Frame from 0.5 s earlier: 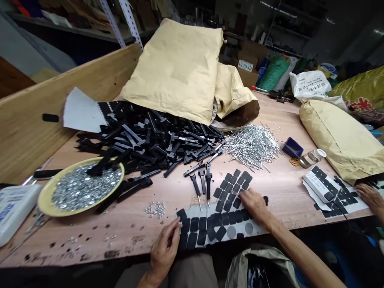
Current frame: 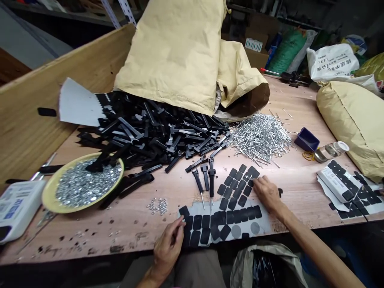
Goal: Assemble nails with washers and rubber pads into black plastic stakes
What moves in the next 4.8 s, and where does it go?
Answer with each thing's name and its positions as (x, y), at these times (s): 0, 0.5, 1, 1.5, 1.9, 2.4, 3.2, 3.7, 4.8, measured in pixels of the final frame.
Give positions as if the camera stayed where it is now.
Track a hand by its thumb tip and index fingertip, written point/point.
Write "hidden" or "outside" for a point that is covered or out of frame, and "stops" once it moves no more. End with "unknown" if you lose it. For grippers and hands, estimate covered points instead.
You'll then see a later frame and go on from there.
black plastic stake with nail: (278, 192) (272, 200) outside hidden hidden hidden hidden hidden hidden
black plastic stake with nail: (212, 182) (212, 182) (212, 182) (212, 182) (221, 178) outside (129, 245) (157, 228) (178, 256)
left hand: (180, 227)/(184, 217) (179, 227)/(182, 217) (177, 229)/(179, 216) (174, 226)/(181, 213) (186, 228)/(196, 226) (148, 228)/(154, 238) (134, 227)/(157, 215) (160, 229)/(183, 214) (186, 252)/(191, 254)
right hand: (256, 182)/(253, 184) (248, 189)/(246, 193) outside (210, 201)/(215, 205) (222, 190)/(220, 194) (150, 253)/(127, 249) (166, 199)/(164, 201) (176, 213)/(184, 210) (192, 249)/(188, 246)

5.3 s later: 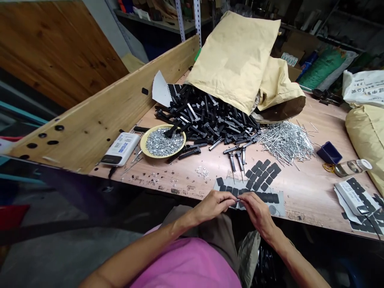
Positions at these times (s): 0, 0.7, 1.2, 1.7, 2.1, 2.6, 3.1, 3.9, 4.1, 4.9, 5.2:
black plastic stake with nail: (236, 200) (243, 200) (244, 201) (246, 198) (249, 197) (252, 199) (252, 199) (254, 201) (254, 200) (253, 204) (257, 205)
left hand: (236, 202)/(239, 207) (242, 202)/(246, 204) (240, 203)/(246, 204) (249, 199)/(248, 204) (253, 198)/(254, 201) (255, 201)/(256, 203) (254, 201)/(254, 203) (250, 204)/(256, 203) (249, 203)/(255, 204) (258, 206)/(256, 211) (256, 207)/(258, 209)
right hand: (242, 202)/(233, 198) (245, 200)/(241, 200) (248, 202)/(243, 202) (251, 196)/(243, 195) (253, 196)/(248, 196) (256, 197)/(249, 198) (256, 198)/(250, 194) (257, 199)/(255, 198) (256, 199)/(253, 201) (259, 201)/(254, 201) (259, 199)/(258, 206)

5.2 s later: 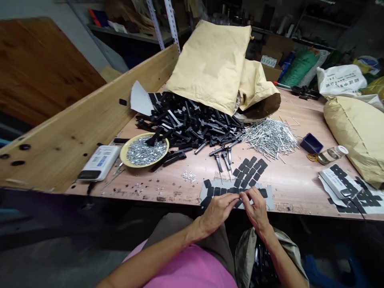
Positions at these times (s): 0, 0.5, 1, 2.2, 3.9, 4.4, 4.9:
black plastic stake with nail: (239, 198) (240, 194) (283, 180) (274, 182) hidden hidden hidden
black plastic stake with nail: (218, 163) (218, 163) (218, 163) (218, 163) (207, 191) (186, 184) (195, 182)
left hand: (238, 200)/(242, 202) (241, 187)/(240, 182) (227, 182)/(226, 173) (212, 188)/(210, 181) (195, 190)/(203, 191) (179, 185)/(186, 182) (189, 178)/(198, 178)
right hand: (241, 192)/(242, 200) (239, 195)/(234, 194) (270, 166)/(267, 168) (256, 178)/(253, 181) (203, 182)/(205, 191) (195, 174)/(194, 176) (199, 172)/(202, 173)

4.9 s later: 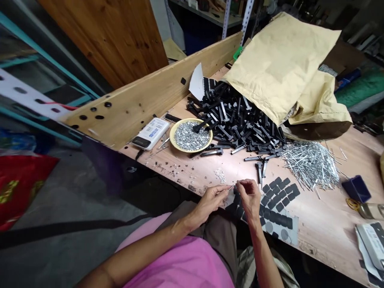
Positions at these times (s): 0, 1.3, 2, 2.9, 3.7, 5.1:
black plastic stake with nail: (229, 189) (251, 210) (244, 204) (247, 208) (253, 211) (256, 213)
left hand: (233, 190)/(233, 187) (253, 218)/(254, 213) (242, 203)/(246, 206) (246, 209)/(253, 211) (251, 213)/(258, 215) (255, 216)/(258, 216)
right hand: (239, 184)/(240, 184) (258, 215)/(252, 212) (247, 203)/(244, 205) (254, 211)/(248, 209) (261, 214)/(254, 213) (263, 215)/(257, 215)

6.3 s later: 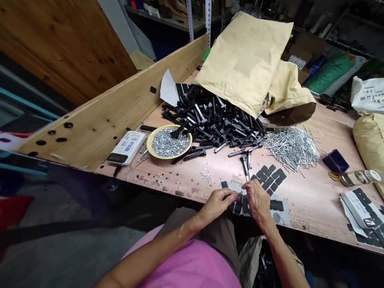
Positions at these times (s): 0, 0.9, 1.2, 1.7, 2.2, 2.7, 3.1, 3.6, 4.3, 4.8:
black plastic stake with nail: (241, 192) (277, 185) (295, 189) (288, 191) (292, 194) (286, 196) (290, 194) (289, 216) hidden hidden
black plastic stake with nail: (245, 166) (245, 166) (245, 165) (244, 164) (253, 170) (249, 181) (240, 177) (228, 174) (191, 182) (200, 186)
left hand: (239, 194)/(240, 200) (254, 185)/(258, 181) (244, 177)/(251, 177) (251, 182)/(248, 180) (257, 172)/(260, 174) (252, 178)/(256, 179) (247, 177)/(249, 177) (237, 178)/(236, 173) (193, 183)/(197, 177) (203, 187)/(208, 183)
right hand: (245, 185)/(243, 192) (274, 185)/(268, 184) (280, 177)/(277, 179) (274, 181)/(271, 184) (273, 186)/(272, 189) (275, 181)/(270, 184) (270, 185)/(270, 190) (288, 216)/(285, 218) (215, 179)/(214, 180) (214, 177)/(215, 178)

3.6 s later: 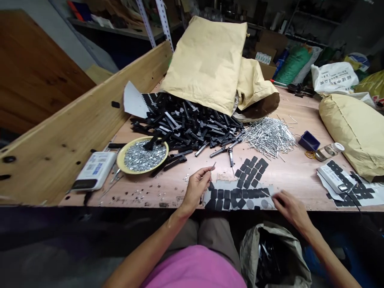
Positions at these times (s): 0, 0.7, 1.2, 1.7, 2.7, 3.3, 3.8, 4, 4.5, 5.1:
black plastic stake with nail: (208, 171) (170, 188) (180, 190) (201, 188) (216, 199) (218, 203) (224, 199) (223, 199) (226, 189) (229, 190)
left hand: (214, 172)/(216, 169) (171, 188)/(178, 181) (183, 189)/(190, 184) (201, 188)/(209, 184) (215, 201)/(222, 201) (219, 203)/(224, 207) (220, 203)/(228, 202) (220, 203)/(227, 202) (227, 191)/(233, 188) (231, 191)/(237, 189)
right hand: (272, 197)/(270, 199) (199, 180)/(198, 181) (196, 177)/(197, 179) (207, 183)/(212, 182) (221, 198)/(217, 198) (226, 203)/(217, 202) (225, 199)/(222, 202) (224, 195)/(226, 203) (230, 183)/(226, 185) (235, 184)/(231, 186)

